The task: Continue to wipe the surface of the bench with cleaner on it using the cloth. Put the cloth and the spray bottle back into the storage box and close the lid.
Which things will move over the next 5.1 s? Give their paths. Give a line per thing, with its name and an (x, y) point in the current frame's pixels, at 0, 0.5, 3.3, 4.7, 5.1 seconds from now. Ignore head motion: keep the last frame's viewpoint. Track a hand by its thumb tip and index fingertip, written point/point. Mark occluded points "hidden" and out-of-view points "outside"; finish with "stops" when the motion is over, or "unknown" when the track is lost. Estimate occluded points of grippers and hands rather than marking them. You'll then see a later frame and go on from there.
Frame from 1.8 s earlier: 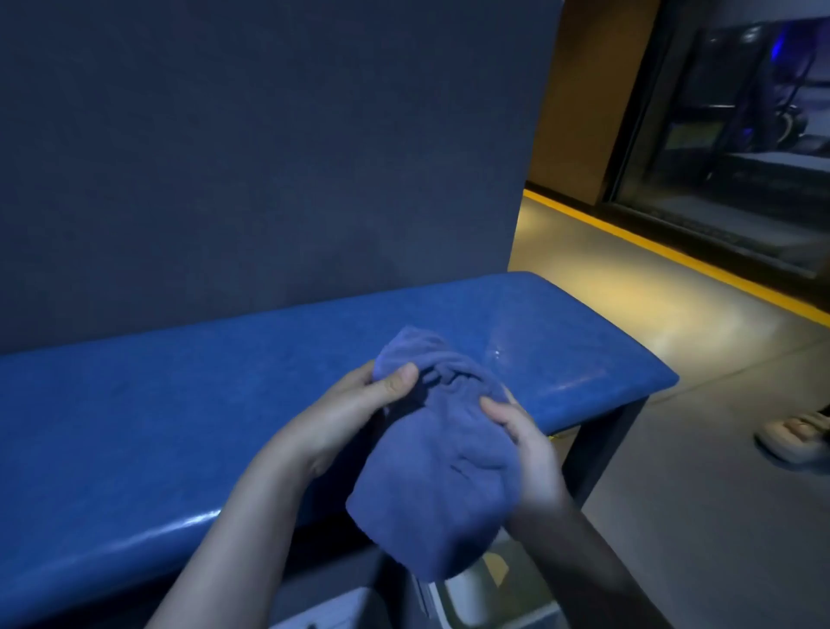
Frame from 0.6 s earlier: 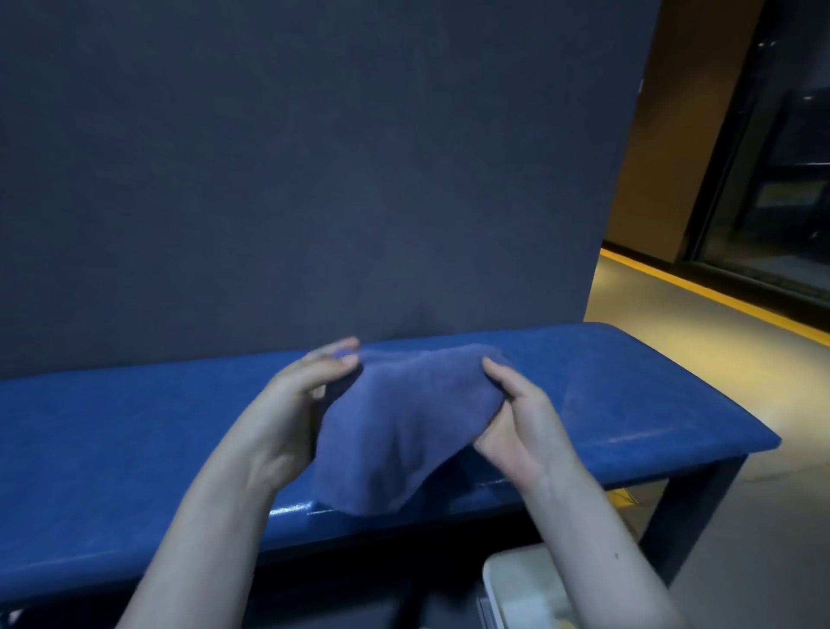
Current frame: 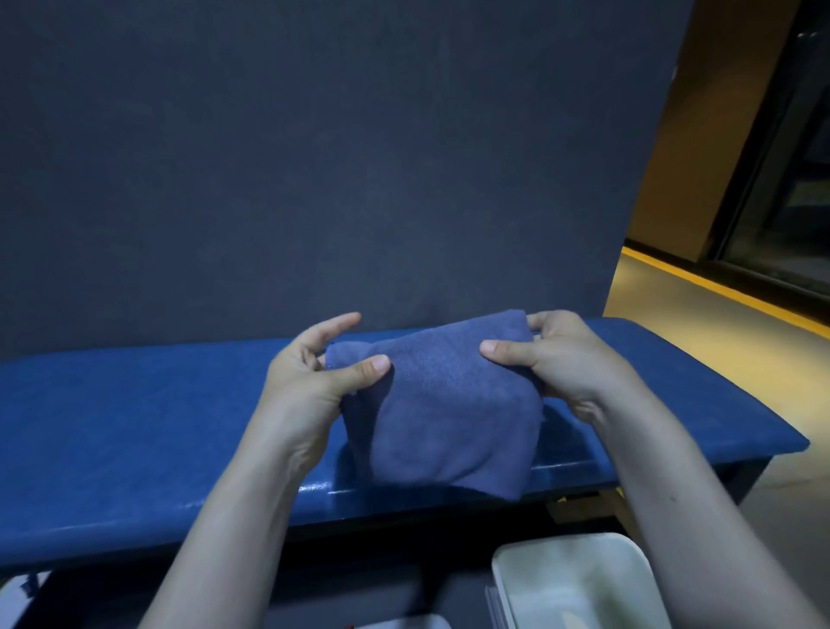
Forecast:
blue-purple cloth: (444, 405) (430, 393) outside (572, 593) (580, 611)
white storage box: (577, 586) (577, 586) (577, 586) (605, 621) outside
left hand: (389, 367)/(369, 316) (375, 395)/(385, 387) (447, 600)/(438, 594) outside outside
right hand: (477, 349)/(484, 343) (465, 362)/(466, 348) (457, 611)/(457, 601) (578, 567)/(569, 558) (584, 586)/(573, 573)

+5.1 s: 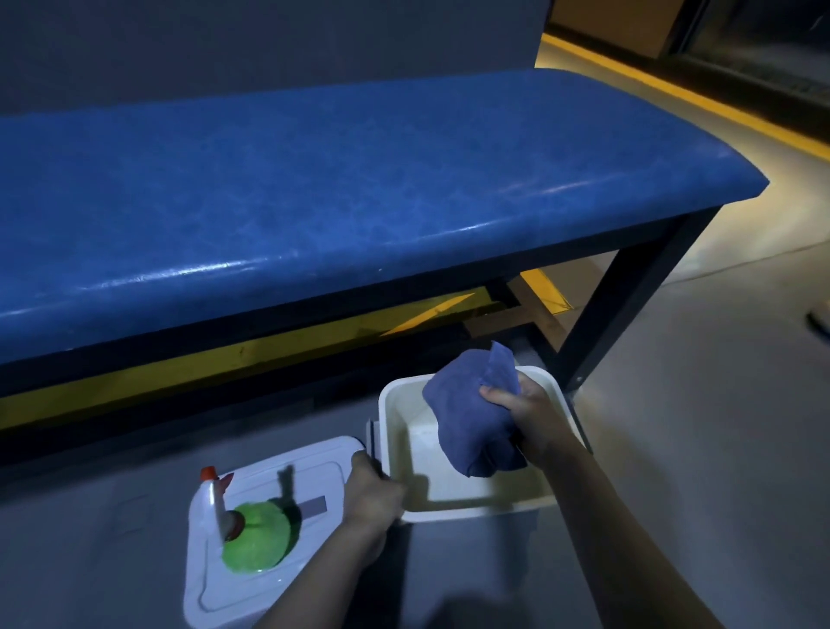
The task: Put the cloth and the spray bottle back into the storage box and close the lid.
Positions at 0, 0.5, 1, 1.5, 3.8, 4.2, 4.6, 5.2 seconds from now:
blue-purple cloth: (472, 411) (479, 451) (473, 458) (491, 463) stops
green spray bottle: (252, 532) (252, 532) (252, 532) (252, 532) (484, 447) (473, 456) stops
white storage box: (473, 454) (482, 445) (481, 444) (488, 442) stops
white box lid with grey handle: (283, 525) (283, 525) (283, 525) (283, 525) (283, 525) (283, 525) (283, 525) (253, 531)
left hand: (404, 485)/(388, 469) (392, 468)/(390, 455) (393, 470)/(385, 451) (287, 479)/(295, 459) (357, 491)/(368, 494) (315, 476)/(330, 475) (272, 499)/(276, 486) (231, 538)/(215, 549)
right hand: (485, 386)/(476, 377) (544, 389)/(555, 398) (449, 451)/(446, 447) (294, 443)/(279, 430) (415, 468)/(438, 467) (329, 454)/(317, 436) (313, 495)/(311, 471) (337, 511)/(359, 467)

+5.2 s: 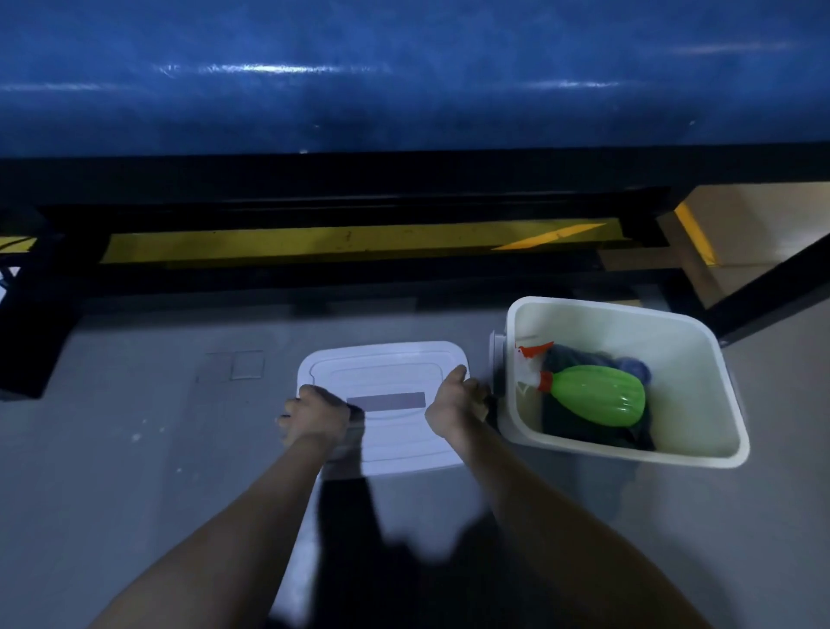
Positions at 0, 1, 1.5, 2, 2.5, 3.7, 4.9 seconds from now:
white storage box: (622, 381) (622, 381) (622, 381) (622, 381) (622, 381) (599, 453) (608, 385)
white box lid with grey handle: (385, 407) (470, 335) (661, 375) (650, 380) (638, 380) (634, 381) (632, 316)
left hand: (341, 408)/(320, 413) (402, 325)/(353, 313) (545, 367)/(532, 360) (520, 365)/(529, 363) (508, 375)/(523, 381) (506, 383)/(515, 377) (542, 341)/(533, 332)
right hand: (440, 410)/(464, 375) (528, 332)/(576, 277) (727, 378)/(766, 348) (713, 387)/(731, 357) (700, 389)/(720, 363) (729, 363)/(718, 394) (707, 312)/(710, 316)

